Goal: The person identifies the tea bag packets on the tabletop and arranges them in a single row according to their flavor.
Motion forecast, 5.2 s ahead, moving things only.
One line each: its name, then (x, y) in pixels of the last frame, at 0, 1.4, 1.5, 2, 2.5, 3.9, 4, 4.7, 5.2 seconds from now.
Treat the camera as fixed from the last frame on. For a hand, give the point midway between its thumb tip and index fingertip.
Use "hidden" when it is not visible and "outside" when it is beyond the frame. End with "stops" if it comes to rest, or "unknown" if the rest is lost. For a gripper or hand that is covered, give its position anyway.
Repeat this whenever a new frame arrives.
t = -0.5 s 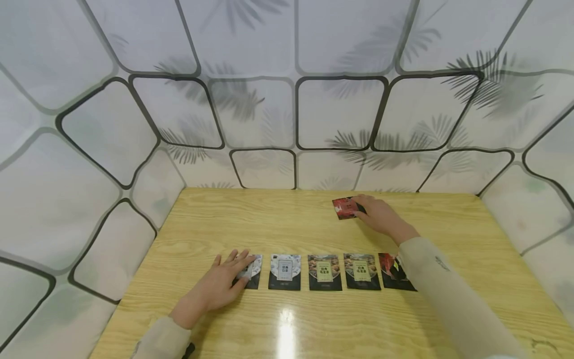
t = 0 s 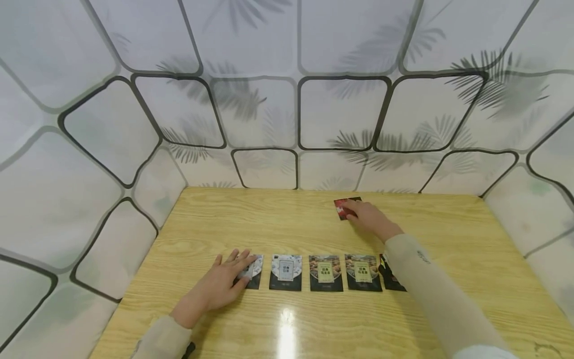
red and black tea packet: (351, 208) (360, 215) (362, 216) (378, 222) (391, 227) (420, 249) (420, 249) (424, 247) (424, 244)
right hand: (344, 209) (353, 213) (355, 214) (369, 220) (383, 224) (412, 246) (413, 246) (410, 250) (409, 253)

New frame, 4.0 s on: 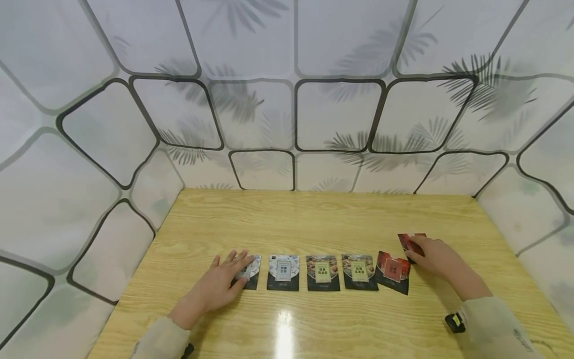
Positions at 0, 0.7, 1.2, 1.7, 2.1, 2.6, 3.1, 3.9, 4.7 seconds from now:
red and black tea packet: (415, 248) (419, 246) (419, 243) (419, 244) (419, 244) (419, 244) (417, 245) (424, 255) (429, 268)
right hand: (408, 245) (405, 249) (404, 252) (403, 246) (394, 242) (373, 241) (398, 236) (415, 247) (417, 260)

